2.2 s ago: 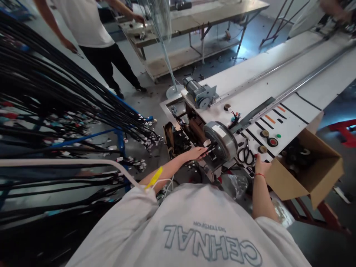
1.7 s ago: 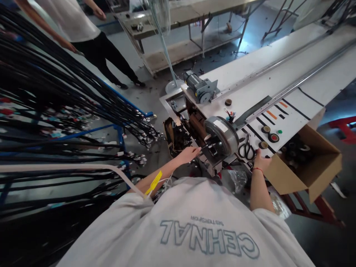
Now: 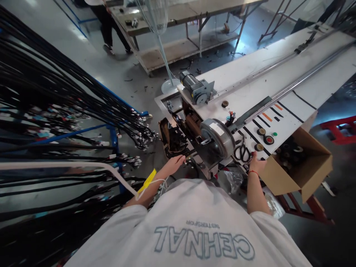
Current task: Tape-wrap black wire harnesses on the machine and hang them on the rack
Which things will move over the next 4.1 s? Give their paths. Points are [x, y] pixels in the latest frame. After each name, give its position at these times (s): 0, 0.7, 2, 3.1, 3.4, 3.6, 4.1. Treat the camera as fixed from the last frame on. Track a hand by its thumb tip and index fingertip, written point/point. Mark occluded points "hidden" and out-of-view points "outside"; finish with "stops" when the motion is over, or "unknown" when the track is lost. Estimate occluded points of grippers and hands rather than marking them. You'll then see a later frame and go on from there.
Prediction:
black wire harness: [192, 154] [199, 151] [201, 148] [190, 154] [196, 153] [195, 154] [192, 159]
left hand: [186, 156]/[185, 163] [199, 154]/[196, 156] [200, 148]/[199, 156] [183, 164]/[181, 167] [190, 159]/[189, 163] [196, 157]/[193, 159] [191, 168]/[186, 169]

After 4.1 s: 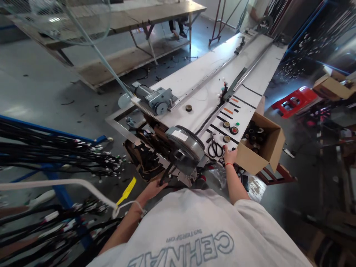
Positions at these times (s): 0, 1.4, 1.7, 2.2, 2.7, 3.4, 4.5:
black wire harness: [167, 172] [175, 152] [177, 153] [169, 141] [168, 143] [179, 155] [169, 169]
black-handled scissors: [214, 147] hidden hidden [211, 145] [188, 176] [213, 153] [211, 153]
left hand: [168, 183]/[164, 186] [176, 156]/[175, 152] [178, 156]/[177, 150] [171, 142]/[165, 143] [172, 144]/[167, 143] [175, 152]/[181, 150] [177, 177]/[172, 181]

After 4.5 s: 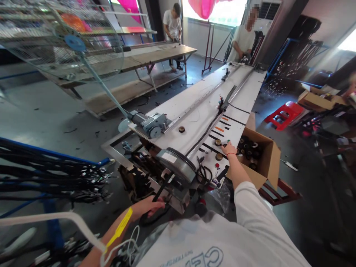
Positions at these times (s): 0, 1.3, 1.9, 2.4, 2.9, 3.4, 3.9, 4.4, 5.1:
black wire harness: [160, 193] [165, 174] [165, 173] [167, 177] [163, 189] [155, 195] [162, 189] [153, 201] [156, 196]
left hand: [166, 202]/[162, 207] [159, 176]/[161, 182] [161, 176]/[163, 182] [168, 184]/[170, 181] [158, 205]/[156, 213] [152, 204]/[153, 208] [162, 196]/[161, 201] [139, 216]/[139, 235] [152, 206]/[153, 210]
right hand: [222, 146]/[229, 143] [167, 179]/[169, 174] [168, 175]/[168, 178] [162, 173]/[164, 179] [218, 160]/[226, 162] stops

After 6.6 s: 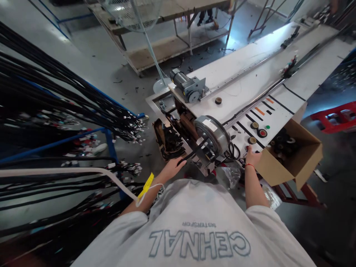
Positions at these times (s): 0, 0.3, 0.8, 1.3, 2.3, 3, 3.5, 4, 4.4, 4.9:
left hand: [186, 161]/[184, 164] [192, 155]/[188, 159] [193, 146]/[194, 153] [201, 157]/[199, 156] [186, 164]/[183, 167] [179, 159]/[180, 163] [192, 151]/[191, 154] [189, 168]/[183, 170] [179, 164]/[179, 164] [190, 152]/[188, 158]

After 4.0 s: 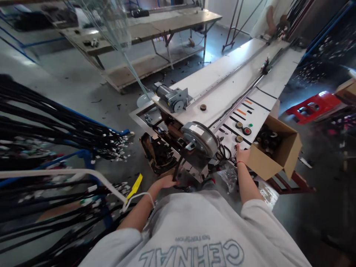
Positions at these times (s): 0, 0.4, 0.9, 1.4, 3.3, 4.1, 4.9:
black wire harness: [179, 165] [176, 165] [182, 156] [181, 163] [181, 159] hidden [180, 141]
black-handled scissors: [224, 151] [224, 151] [224, 151] [224, 151] [224, 151] hidden [206, 172]
left hand: [183, 177]/[177, 180] [171, 174]/[172, 175] [181, 160]/[180, 166] [173, 169]/[172, 175] [181, 164]/[182, 168] unknown

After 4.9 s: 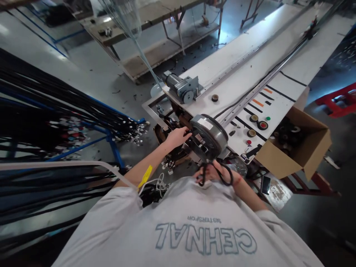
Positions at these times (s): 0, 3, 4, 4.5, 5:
black wire harness: [189, 133] [200, 153] [125, 201] hidden outside
black-handled scissors: [214, 168] [238, 147] hidden hidden hidden
left hand: [191, 134]/[189, 132] [201, 148]/[198, 159] [120, 213]/[151, 212] unknown

